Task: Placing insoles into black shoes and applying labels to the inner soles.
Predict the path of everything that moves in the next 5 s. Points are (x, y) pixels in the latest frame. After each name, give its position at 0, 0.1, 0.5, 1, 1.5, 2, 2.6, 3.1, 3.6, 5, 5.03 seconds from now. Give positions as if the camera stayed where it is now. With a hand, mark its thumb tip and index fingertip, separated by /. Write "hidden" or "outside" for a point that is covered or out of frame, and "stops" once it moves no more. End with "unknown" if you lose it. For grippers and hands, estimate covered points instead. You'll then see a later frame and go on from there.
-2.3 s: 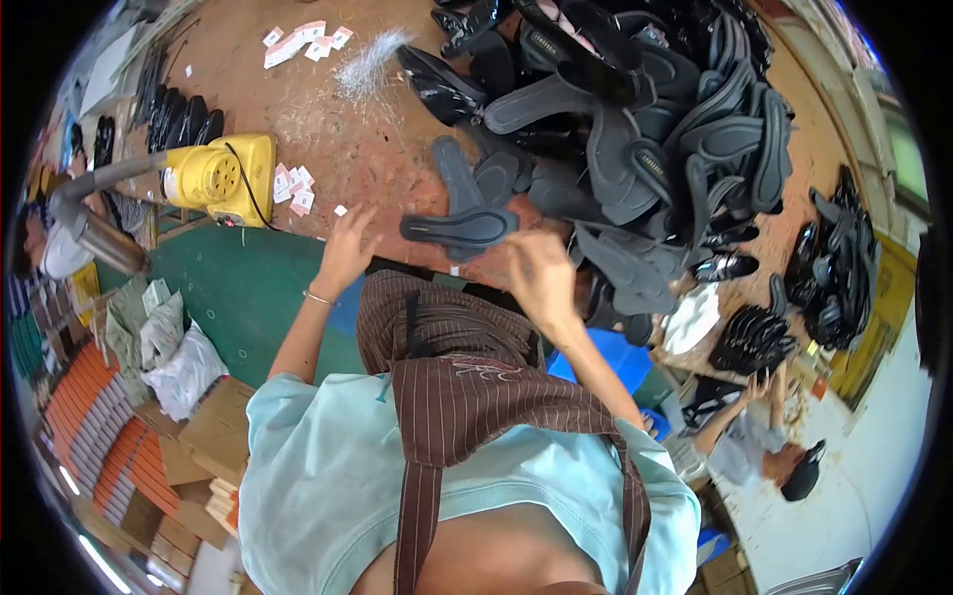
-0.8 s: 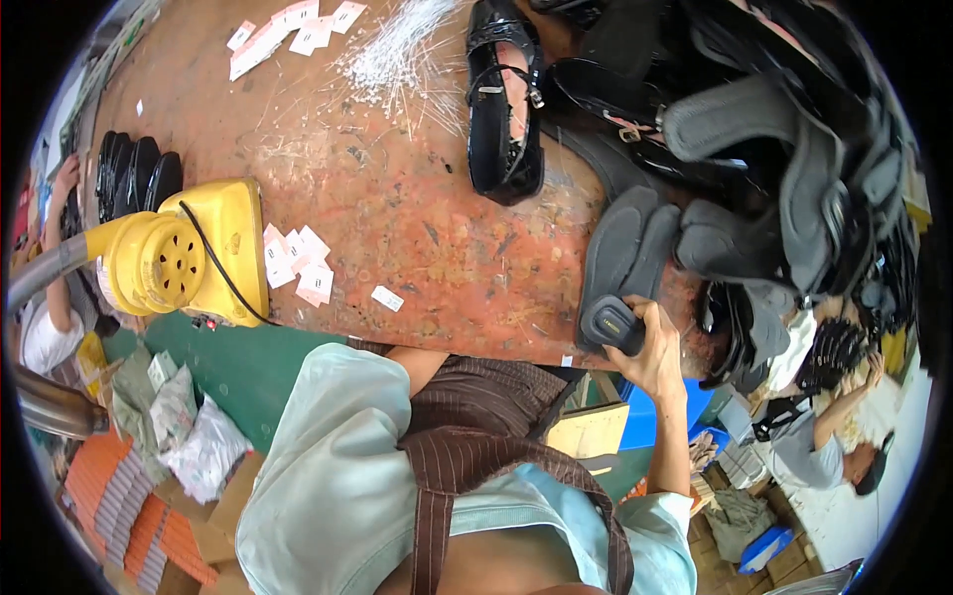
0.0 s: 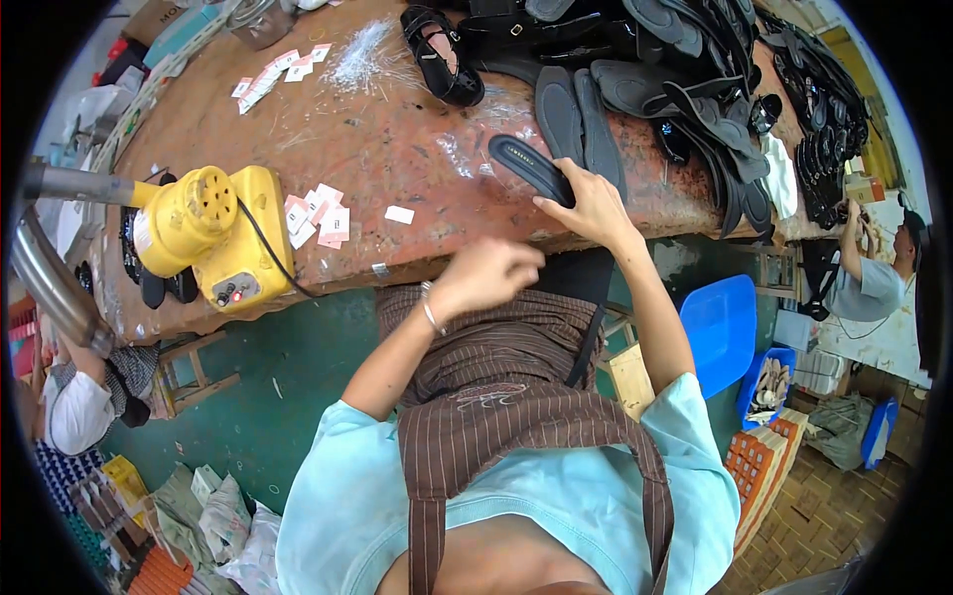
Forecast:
black patent strap shoe: (442, 57) (442, 57) (434, 63) (462, 217) (460, 220) (457, 223) (464, 227) (473, 188) (467, 181) (391, 181) (376, 175)
black insole with gold logo: (536, 171) (551, 173) (638, 205) (587, 218) (476, 225) (466, 229) (469, 227) (475, 192) (468, 205) (389, 209) (376, 202)
left hand: (532, 278)/(537, 260) (496, 180)/(491, 152) (461, 68)/(440, 71) (408, 258)/(403, 251) (446, 278)/(358, 202) (446, 282)/(357, 200) (398, 244)/(400, 225) (494, 266)/(448, 211) (507, 262)/(434, 205) (412, 258)/(371, 238) (401, 247)/(361, 225)
right hand: (541, 202)/(558, 169) (558, 198)/(575, 170) (644, 192)/(623, 198) (589, 241)/(577, 212) (468, 245)/(461, 231) (459, 248)/(446, 232) (461, 247)/(443, 239) (479, 155)/(479, 150) (474, 182)/(465, 149) (558, 147)/(553, 126) (576, 147)/(579, 125)

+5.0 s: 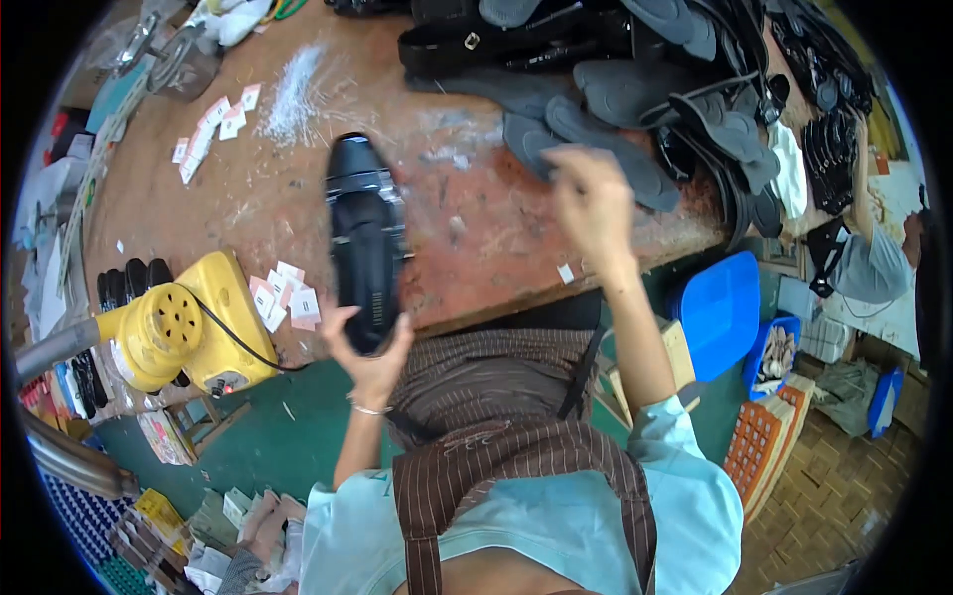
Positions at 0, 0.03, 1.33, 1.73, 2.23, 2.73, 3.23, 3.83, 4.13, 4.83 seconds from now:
black patent strap shoe: (365, 238) (348, 232) (305, 223) stops
black patent strap shoe: (476, 48) (476, 48) (463, 275) (466, 282) (464, 287) (465, 285) (473, 247) (478, 229) stops
black insole with gold logo: (368, 271) (352, 264) (306, 247) stops
black insole with gold logo: (608, 146) (619, 149) (593, 268) (484, 281) (471, 282) (470, 284) (470, 258) (469, 262) (466, 266) (474, 264)
left hand: (400, 319)/(353, 308) (386, 309)/(340, 294) (475, 315)/(466, 312) (441, 330)/(359, 274) (438, 342)/(360, 268) (406, 311)/(397, 287) (493, 324)/(445, 273) (510, 317)/(431, 265) (511, 315)/(430, 263) (504, 309)/(441, 258)
right hand: (557, 180)/(550, 153) (579, 176)/(581, 148) (598, 287)/(587, 249) (476, 309)/(456, 296) (462, 309)/(449, 299) (463, 318)/(433, 306) (499, 209)/(499, 170) (473, 235)/(473, 206) (462, 246)/(479, 195) (465, 211)/(470, 197)

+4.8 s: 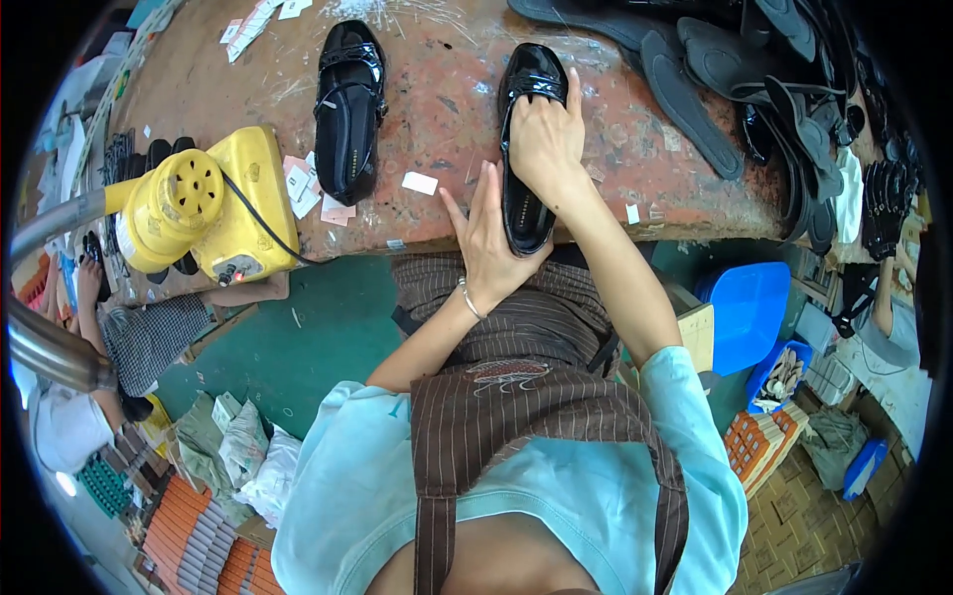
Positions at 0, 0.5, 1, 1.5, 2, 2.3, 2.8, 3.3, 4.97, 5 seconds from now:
black patent strap shoe: (530, 141) (341, 85) (355, 99) stops
black patent strap shoe: hidden outside outside (591, 96) (503, 189) (502, 192) (504, 193) (510, 181) (543, 154) (540, 155)
black insole with gold logo: (524, 181) (343, 103) (349, 126) stops
black insole with gold logo: (691, 107) (674, 84) (726, 125) (748, 217) (617, 186) (524, 189) (510, 186) (515, 173) (536, 190) (529, 187)
left hand: (548, 234)/(494, 164) (364, 150)/(336, 163) (547, 39)/outside (534, 183)/(532, 168) (474, 243)/(419, 163) (483, 254)/(386, 168) (455, 231)/(443, 175) (459, 223)/(447, 193) (556, 245)/(512, 185) (550, 246)/(519, 197)
right hand: (522, 126)/(529, 114) (682, 137)/(697, 109) (741, 159)/(740, 121) (770, 226)/(748, 176) (566, 221)/(555, 196) (485, 227)/(473, 212) (477, 230)/(443, 215) (535, 195)/(527, 179) (550, 140)/(558, 114) (552, 142)/(551, 118)

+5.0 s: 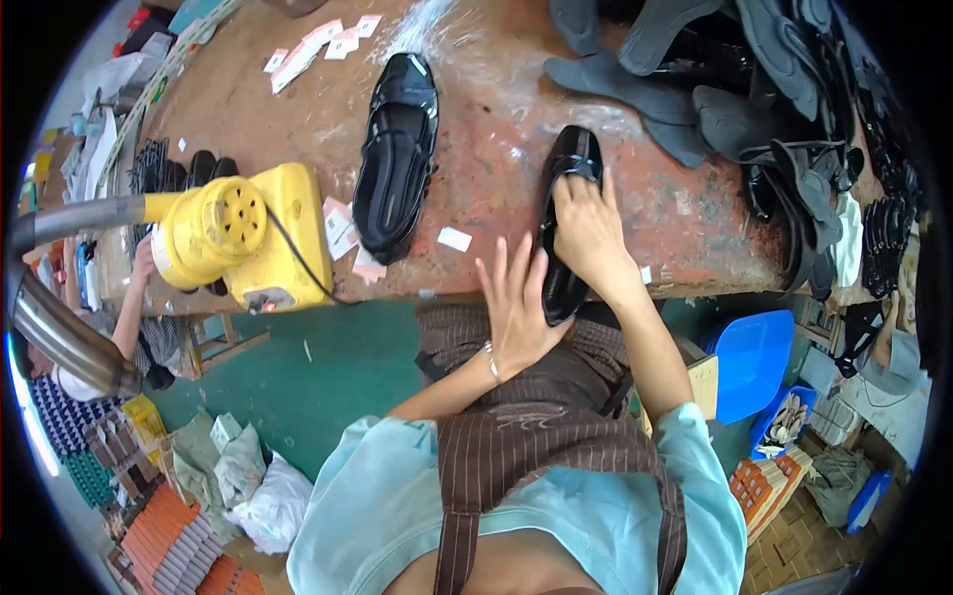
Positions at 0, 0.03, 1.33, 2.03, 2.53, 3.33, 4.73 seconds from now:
black patent strap shoe: (566, 220) (563, 221) hidden (390, 145) stops
black patent strap shoe: hidden hidden outside (571, 221) (558, 228) (541, 249) (542, 227)
black insole with gold logo: (560, 256) (554, 253) hidden (386, 170) stops
black insole with gold logo: hidden hidden (745, 144) (683, 145) (767, 234) (552, 251) (551, 222)
black insole with gold logo: hidden hidden (700, 146) (667, 182) (677, 178) stops
left hand: (573, 304)/(537, 249) (567, 304)/(542, 260) outside (620, 277)/(629, 219) (505, 266)/(501, 251) (513, 304)/(416, 218) (510, 278)/(488, 239)
right hand: (570, 204)/(579, 178) (573, 206)/(573, 182) (725, 154)/(741, 141) (662, 192)/(680, 182) (758, 227)/(772, 183) (525, 272)/(520, 261) (575, 221)/(566, 211)

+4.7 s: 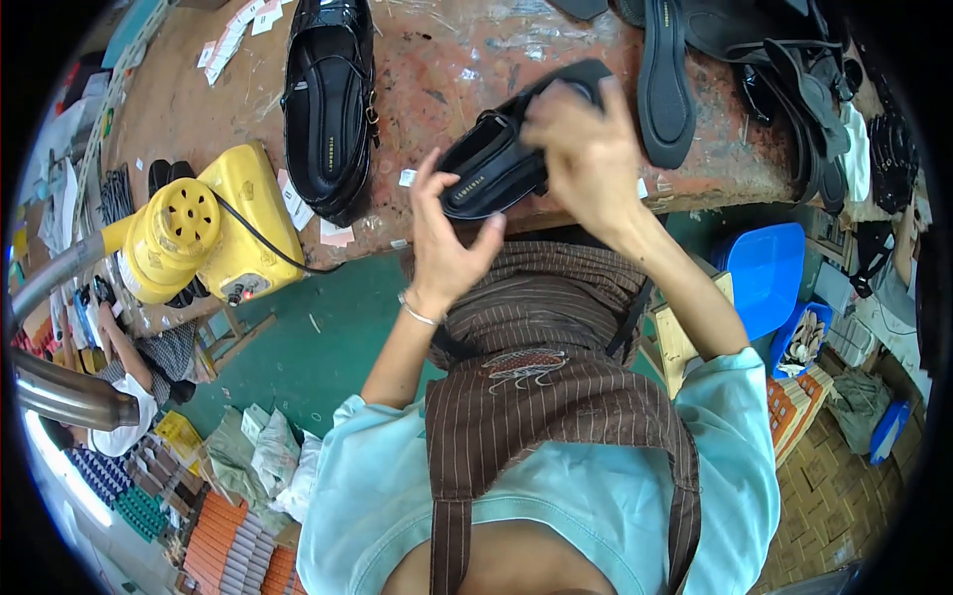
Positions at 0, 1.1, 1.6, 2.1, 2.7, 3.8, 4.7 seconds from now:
black patent strap shoe: (514, 149) (536, 128) (535, 125) (293, 64) (302, 83) hidden (340, 83)
black insole with gold logo: (524, 141) (533, 147) (534, 164) (281, 89) hidden hidden (336, 105)
left hand: (489, 210)/(455, 172) (563, 221)/(483, 162) (565, 213)/(496, 154) (347, 124)/(294, 137) (323, 153)/(273, 157) (563, 224)/(586, 192) (655, 193)/(654, 154)
right hand: (551, 137)/(539, 127) (527, 159)/(543, 103) (522, 105)/(527, 70) (507, 229)/(492, 198) (504, 167)/(500, 151) (869, 176)/(906, 200) (884, 202)/(905, 230)

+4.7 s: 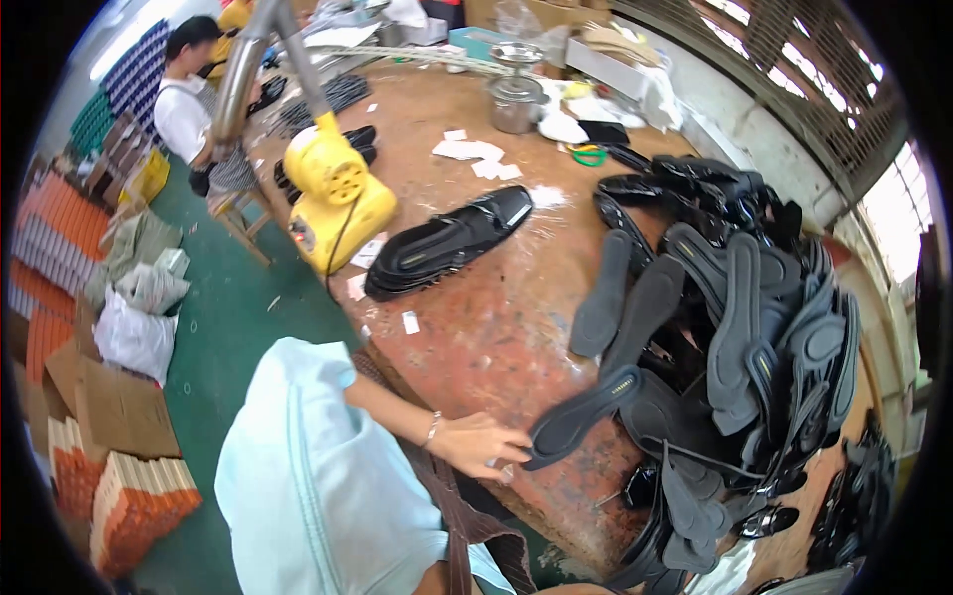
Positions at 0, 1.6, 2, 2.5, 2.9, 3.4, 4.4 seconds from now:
stack of nested black shoes: hidden (237, 260) (239, 251) (226, 224) (209, 211) (261, 116) hidden
left hand: (503, 472)/(529, 454) (223, 274)/(246, 264) (223, 252)/(255, 253) (226, 231)/(257, 223) (220, 212)/(244, 201) (264, 118)/(257, 113) (433, 444)/(468, 440)
right hand: outside (437, 401)/(428, 381) (455, 398)/(450, 381) (460, 398)/(456, 383) (456, 399)/(453, 381) (430, 388)/(427, 373) (661, 585)/outside

